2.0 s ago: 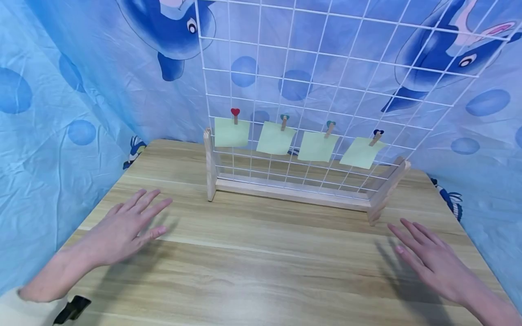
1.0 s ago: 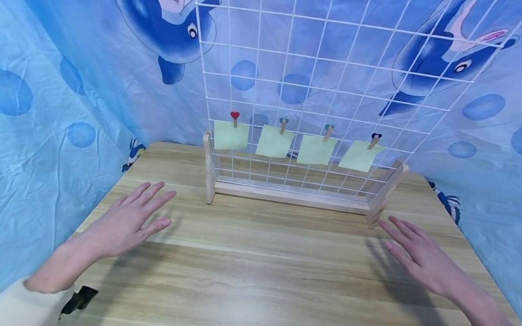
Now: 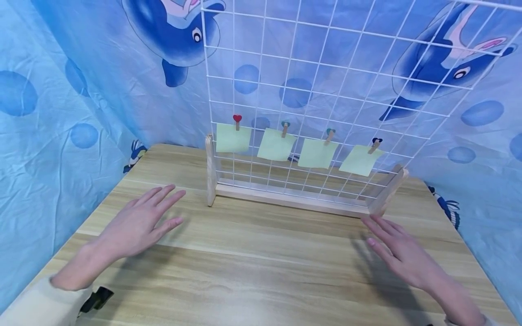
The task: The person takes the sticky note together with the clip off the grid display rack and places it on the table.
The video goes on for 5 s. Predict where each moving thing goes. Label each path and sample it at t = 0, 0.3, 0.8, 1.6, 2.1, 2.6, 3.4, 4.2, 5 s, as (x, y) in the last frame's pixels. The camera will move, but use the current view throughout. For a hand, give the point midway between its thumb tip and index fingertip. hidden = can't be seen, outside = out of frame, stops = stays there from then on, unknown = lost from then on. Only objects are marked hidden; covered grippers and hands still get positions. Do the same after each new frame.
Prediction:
left hand: (177, 207) (182, 203) (191, 200) (201, 181) (199, 169) (198, 163) (206, 157) (216, 148) (218, 151)
right hand: (363, 230) (357, 228) (346, 221) (312, 208) (290, 195) (269, 177) (241, 147) (231, 126) (226, 117)

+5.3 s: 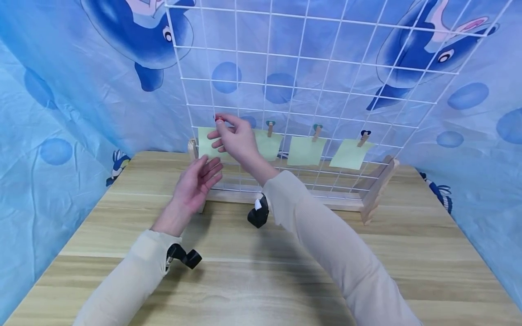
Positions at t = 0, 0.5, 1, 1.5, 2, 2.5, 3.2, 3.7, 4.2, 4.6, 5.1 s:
light green sticky note: (208, 144) (210, 142) (211, 145) (211, 146) (214, 146) (213, 148) (209, 161) (204, 176) (201, 189) (194, 197) (182, 213)
wooden clip with red heart: (219, 120) (218, 120) (218, 120) (219, 119) (220, 116) (220, 115) (240, 130) (269, 159) (296, 177) (312, 187) (335, 203)
left hand: (202, 156) (202, 155) (201, 156) (200, 158) (201, 157) (199, 161) (191, 176) (184, 191) (177, 202) (170, 208) (155, 218)
right hand: (209, 116) (210, 116) (209, 116) (210, 117) (212, 112) (212, 111) (232, 128) (263, 159) (289, 176) (306, 187) (328, 203)

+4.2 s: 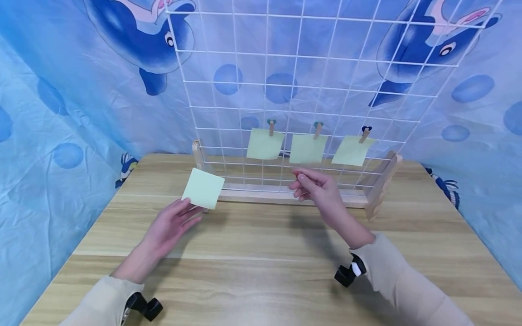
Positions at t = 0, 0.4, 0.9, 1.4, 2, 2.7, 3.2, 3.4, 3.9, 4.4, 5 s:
light green sticky note: (204, 188) (205, 196) (199, 212) (184, 226) (170, 232) stops
wooden clip with red heart: (297, 175) (314, 184) (339, 200) (366, 213) (388, 225) (389, 231) stops
left hand: (182, 202) (176, 208) (162, 217) (149, 222) (136, 222) (143, 218) (145, 216) (151, 215) (167, 212) (180, 211) (197, 209)
right hand: (291, 174) (308, 185) (330, 200) (357, 214) (385, 226) (390, 228) (389, 220) (385, 212) (368, 210) (352, 207) (334, 201)

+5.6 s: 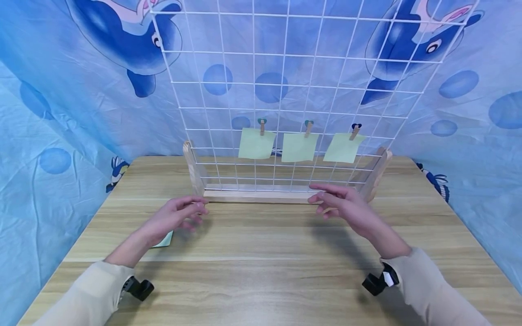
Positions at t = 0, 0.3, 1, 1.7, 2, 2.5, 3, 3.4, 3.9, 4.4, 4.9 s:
left hand: (198, 205) (203, 204) (212, 195) (221, 186) (226, 181) (228, 175) (230, 171) (233, 166) (235, 162) (236, 160) (240, 157)
right hand: (311, 191) (306, 189) (298, 177) (288, 171) (284, 167) (279, 160) (275, 155) (273, 151) (269, 144) (266, 137) (260, 128)

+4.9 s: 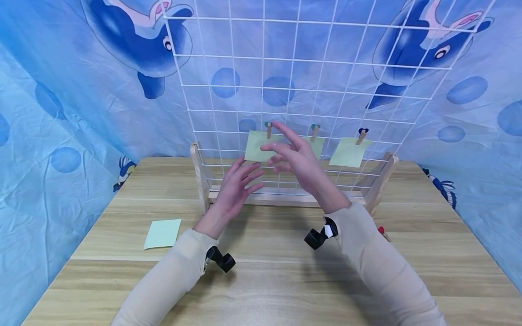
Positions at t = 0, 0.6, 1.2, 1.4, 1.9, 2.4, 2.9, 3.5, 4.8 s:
light green sticky note: (260, 147) (260, 147) (260, 147) (257, 148) (259, 149) (259, 149) (260, 151) (262, 153) (256, 158)
left hand: (246, 159) (248, 157) (249, 158) (250, 159) (253, 160) (253, 160) (252, 161) (252, 164) (244, 172)
right hand: (267, 131) (265, 124) (260, 124) (260, 124) (260, 126) (260, 127) (260, 127) (259, 122) (266, 131)

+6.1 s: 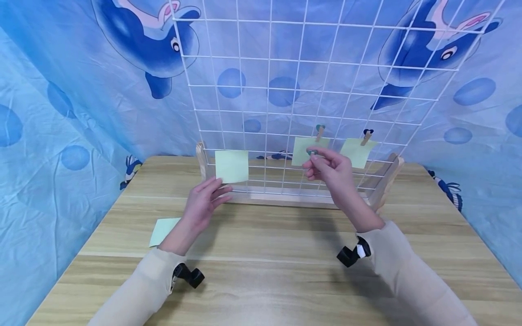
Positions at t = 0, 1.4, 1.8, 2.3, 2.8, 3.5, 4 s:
light green sticky note: (232, 167) (209, 194) (205, 203) (203, 216) (202, 225) (204, 230) (205, 233)
wooden clip with green heart: (312, 155) (332, 186) (339, 201) (347, 216) (354, 228) (364, 240) (363, 248)
left hand: (217, 179) (193, 207) (187, 215) (182, 226) (180, 233) (184, 238) (183, 242)
right hand: (306, 153) (326, 188) (333, 202) (342, 217) (348, 229) (360, 241) (365, 243)

